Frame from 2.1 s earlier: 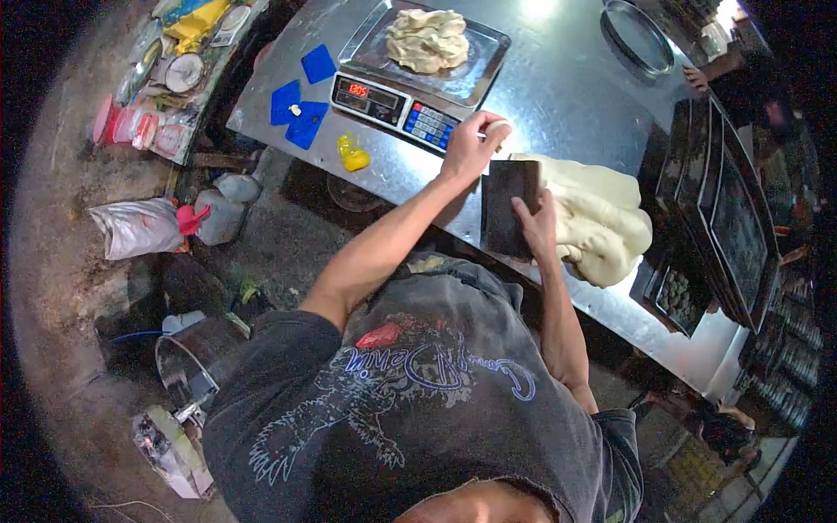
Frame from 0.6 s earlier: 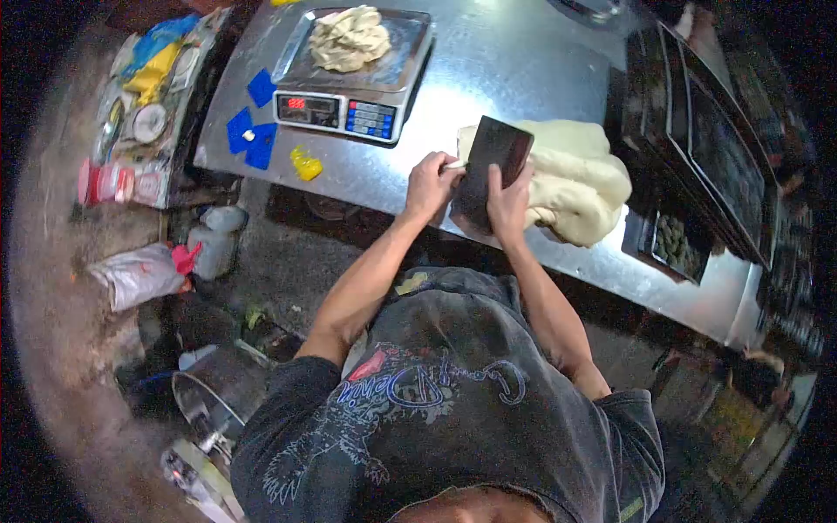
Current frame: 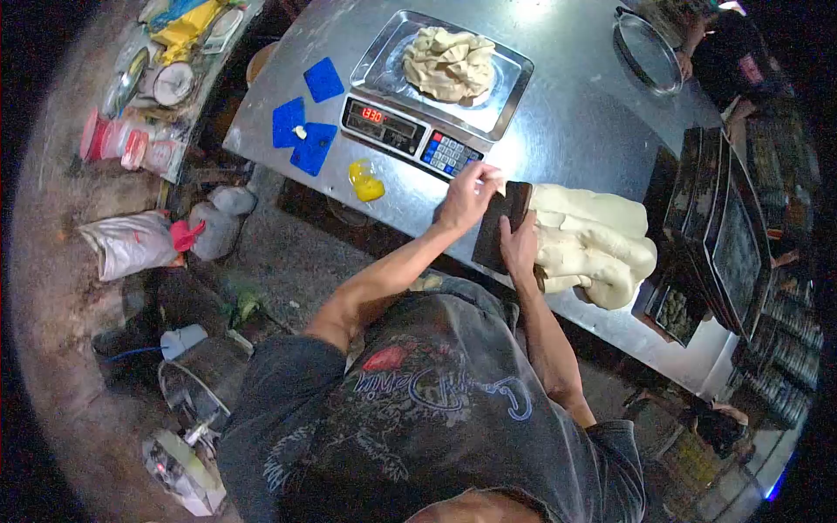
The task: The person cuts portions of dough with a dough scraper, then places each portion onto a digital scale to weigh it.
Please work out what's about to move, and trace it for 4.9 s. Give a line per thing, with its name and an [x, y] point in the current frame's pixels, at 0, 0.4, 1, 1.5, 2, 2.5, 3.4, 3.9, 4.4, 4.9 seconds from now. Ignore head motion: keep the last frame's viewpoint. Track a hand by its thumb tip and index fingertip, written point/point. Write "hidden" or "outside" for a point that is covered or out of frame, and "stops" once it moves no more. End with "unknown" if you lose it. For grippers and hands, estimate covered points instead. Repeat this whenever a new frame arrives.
dark metal dough scraper: [502, 225] [544, 239] [577, 278] [521, 230] [524, 231] [542, 247] [570, 241] stops
left hand: [501, 179]/[494, 174] [467, 65]/[470, 46] [534, 239]/[525, 223] [493, 225]/[487, 218] [475, 95]/[444, 62] [498, 226]/[489, 224] [462, 47]/[459, 21] [508, 235]/[515, 217] [434, 266]/[432, 267] [507, 216]/[503, 207]
right hand: [504, 217]/[528, 209] [550, 234]/[560, 228] [582, 278]/[594, 268] [519, 226]/[538, 216] [530, 226]/[541, 224] [547, 251]/[564, 244] [580, 240]/[588, 237] stops

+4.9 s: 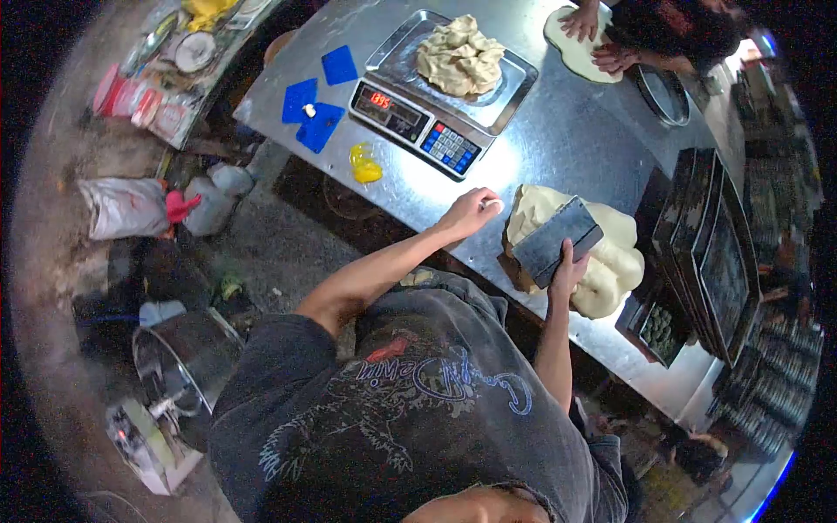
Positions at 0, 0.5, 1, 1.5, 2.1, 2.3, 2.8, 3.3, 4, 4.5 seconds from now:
dark metal dough scraper: [556, 242] [556, 239] [557, 240] [556, 242] [556, 240] [557, 242] [569, 225] [548, 138] [505, 42] [504, 55]
left hand: [499, 207]/[496, 200] [488, 90]/[485, 77] [466, 72]/[469, 41] [481, 75]/[447, 42] [514, 220]/[522, 202] [531, 228]/[543, 202] [479, 65]/[487, 50] [474, 43]/[487, 23] outside/[466, 4] outside
right hand: [570, 240]/[578, 235] [570, 237]/[577, 239] [571, 238]/[579, 235] [571, 241]/[578, 238] [570, 238]/[579, 236] [570, 241]/[579, 241] [582, 223]/[587, 223] [561, 135]/[566, 138] [517, 30]/[524, 39] [516, 44]/[527, 49]

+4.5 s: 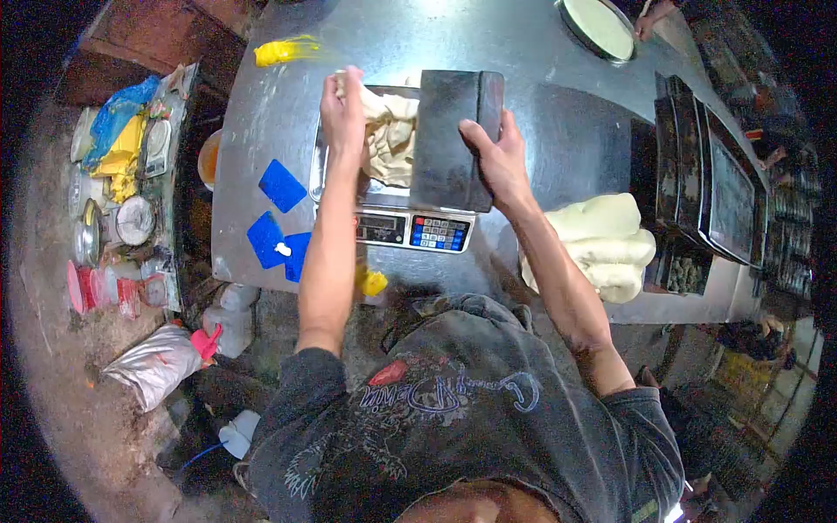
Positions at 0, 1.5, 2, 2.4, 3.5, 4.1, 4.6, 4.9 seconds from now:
dark metal dough scraper: [456, 140] [397, 130] [532, 239] [603, 313] [603, 246] [510, 206] [416, 150] [455, 176]
round lump of dough: [388, 135] [372, 149] [397, 136] stops
left hand: [353, 71]/[356, 73] [372, 119]/[350, 113] [350, 202]/[369, 224] [620, 276]/[616, 256] [506, 276]/[509, 263] [439, 163]/[428, 146] [405, 160]/[398, 151] [377, 222]/[385, 204]
right hand: [466, 124]/[477, 113] [400, 124]/[418, 102] [526, 228]/[539, 199] [611, 314]/[618, 306] [617, 240]/[611, 231] [517, 197]/[532, 176] [427, 173]/[443, 154] [458, 162]/[477, 144]

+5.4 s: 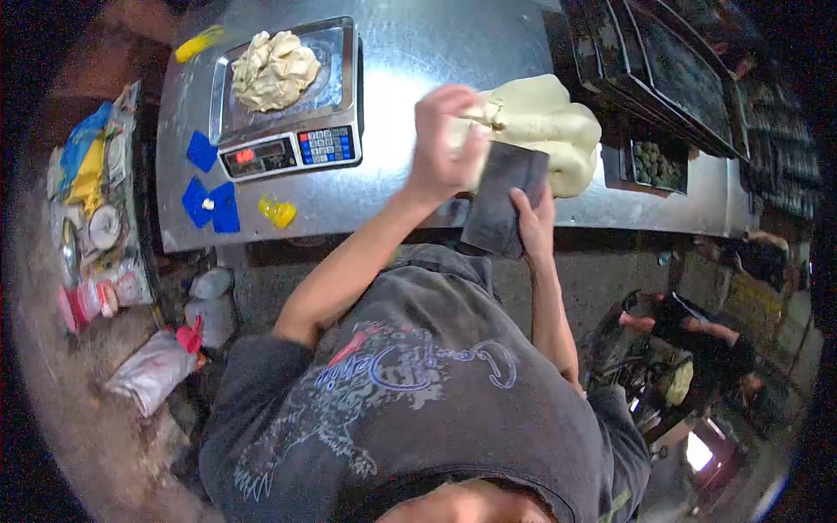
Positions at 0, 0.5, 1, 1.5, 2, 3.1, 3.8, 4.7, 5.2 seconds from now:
dark metal dough scraper: [505, 199] [551, 163] [479, 106] [455, 107] [312, 50] [522, 121] stops
round lump of dough: [275, 71] [275, 71] [275, 71] [275, 71] [275, 71] [275, 71] [273, 72] [349, 123] [367, 173]
small scrap of dough: hidden hidden hidden hidden hidden [418, 152] hidden [444, 71] [444, 71]
left hand: [478, 128]/[472, 97] [504, 176]/[511, 152] [332, 278]/[334, 270] [238, 99]/[240, 91] [224, 77]/[217, 74] [365, 148]/[371, 140] [253, 125]/[256, 122] [286, 119]/[325, 107] [356, 157]/[360, 147]
right hand: [515, 190]/[525, 177] [567, 159]/[574, 148] [490, 98]/[505, 94] [463, 93]/[477, 83] [306, 34]/[324, 23] [372, 160]/[371, 140] [260, 106]/[227, 84] [313, 83]/[319, 93] [450, 167]/[435, 149]

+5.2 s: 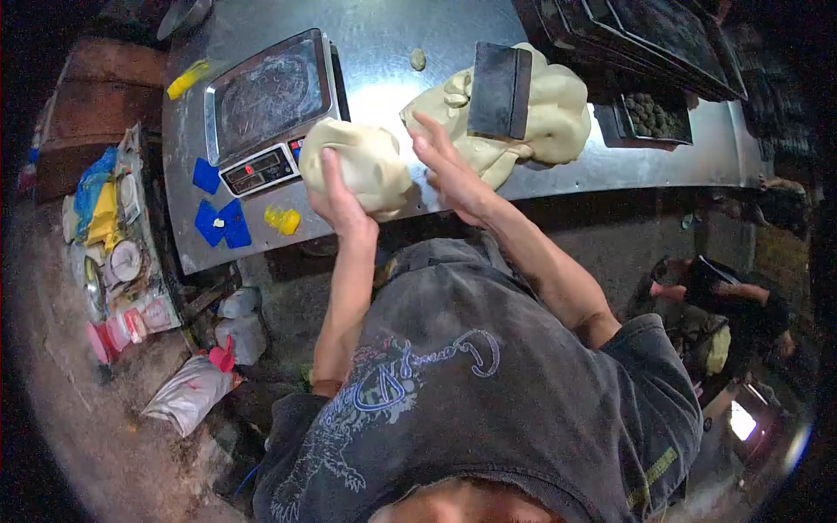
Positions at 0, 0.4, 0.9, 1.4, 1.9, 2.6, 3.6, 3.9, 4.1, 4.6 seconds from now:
round lump of dough: [356, 167] [434, 159] [451, 217] [460, 202] [498, 250] [462, 257] [394, 172] [386, 180] [378, 182] [390, 186]
left hand: [327, 148]/[336, 141] [385, 219]/[402, 189] [392, 208]/[432, 190] [437, 179]/[438, 174] [506, 229]/[499, 218] [429, 235]/[454, 221] [408, 156]/[409, 140] [400, 185]/[395, 155] [401, 180]/[393, 152] [336, 166]/[348, 160]
right hand: [410, 137]/[403, 128] [463, 123]/[447, 128] [460, 166]/[427, 210] [477, 164]/[463, 170] [535, 212]/[486, 204] [448, 229]/[437, 216] [405, 151]/[408, 145] [376, 154]/[376, 143] [367, 147]/[366, 140] [361, 168]/[374, 135]

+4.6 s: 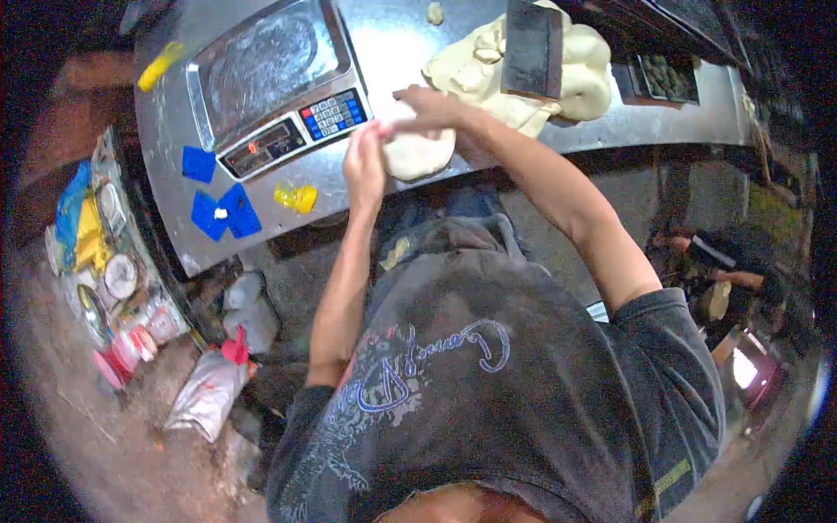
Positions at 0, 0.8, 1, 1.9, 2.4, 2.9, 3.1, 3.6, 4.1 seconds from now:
dark metal dough scraper: [534, 50] [534, 50] [534, 50] [534, 50] [530, 48] [463, 19] [453, 19] [450, 46] [550, 66]
round lump of dough: [417, 148] [601, 270] [630, 296] hidden hidden hidden hidden hidden hidden
left hand: [370, 131]/[380, 123] [611, 238]/[598, 235] [635, 261]/[619, 250] [539, 225]/[530, 210] [459, 114]/[452, 108] [460, 34]/[438, 27] [458, 33]/[434, 26] [450, 116]/[432, 115] [489, 89]/[466, 74]
right hand: [389, 132]/[396, 94] [621, 268]/[610, 242] [647, 286]/[638, 275] [597, 151]/[584, 144] [532, 44]/[547, 37] [478, 39]/[484, 25] [465, 36]/[473, 24] [461, 48]/[465, 31] [558, 65]/[566, 55]

